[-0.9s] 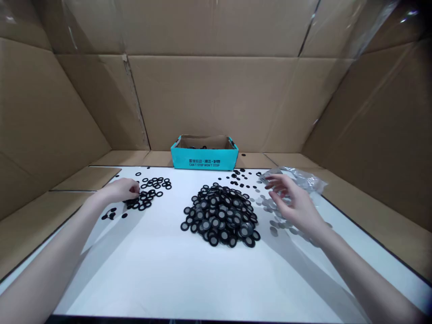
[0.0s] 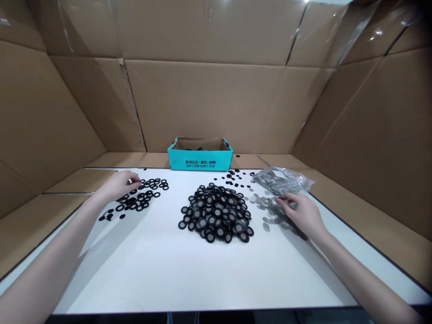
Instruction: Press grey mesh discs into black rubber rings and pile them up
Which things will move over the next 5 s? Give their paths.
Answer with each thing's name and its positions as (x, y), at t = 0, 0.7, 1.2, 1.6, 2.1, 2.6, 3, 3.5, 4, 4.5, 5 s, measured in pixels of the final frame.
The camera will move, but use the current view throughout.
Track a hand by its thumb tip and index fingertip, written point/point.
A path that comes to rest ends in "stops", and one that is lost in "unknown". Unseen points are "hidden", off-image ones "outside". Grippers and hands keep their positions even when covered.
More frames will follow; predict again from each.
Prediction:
black rubber ring: (140, 184) (178, 183) (211, 195) (215, 200) (217, 200) (218, 201) (218, 204) stops
grey mesh disc: (277, 198) (244, 185) (215, 195) (216, 198) (217, 200) (218, 201) stops
left hand: (143, 184)/(139, 187) (178, 184)/(176, 186) (211, 196)/(211, 196) (217, 202)/(215, 203) (215, 199)/(213, 203) (215, 201)/(213, 205) (214, 204)/(211, 208) (212, 208)/(210, 211) (216, 204)/(214, 207) (211, 206)/(211, 209) (212, 206)/(212, 209)
right hand: (278, 199)/(278, 203) (244, 183)/(246, 188) (215, 193)/(222, 198) (217, 197)/(222, 209) (219, 202)/(225, 210) (220, 204)/(230, 212) (220, 206)/(228, 214) (219, 207)/(226, 215) (220, 203)/(224, 210) (218, 205)/(220, 209) (220, 202)/(224, 211)

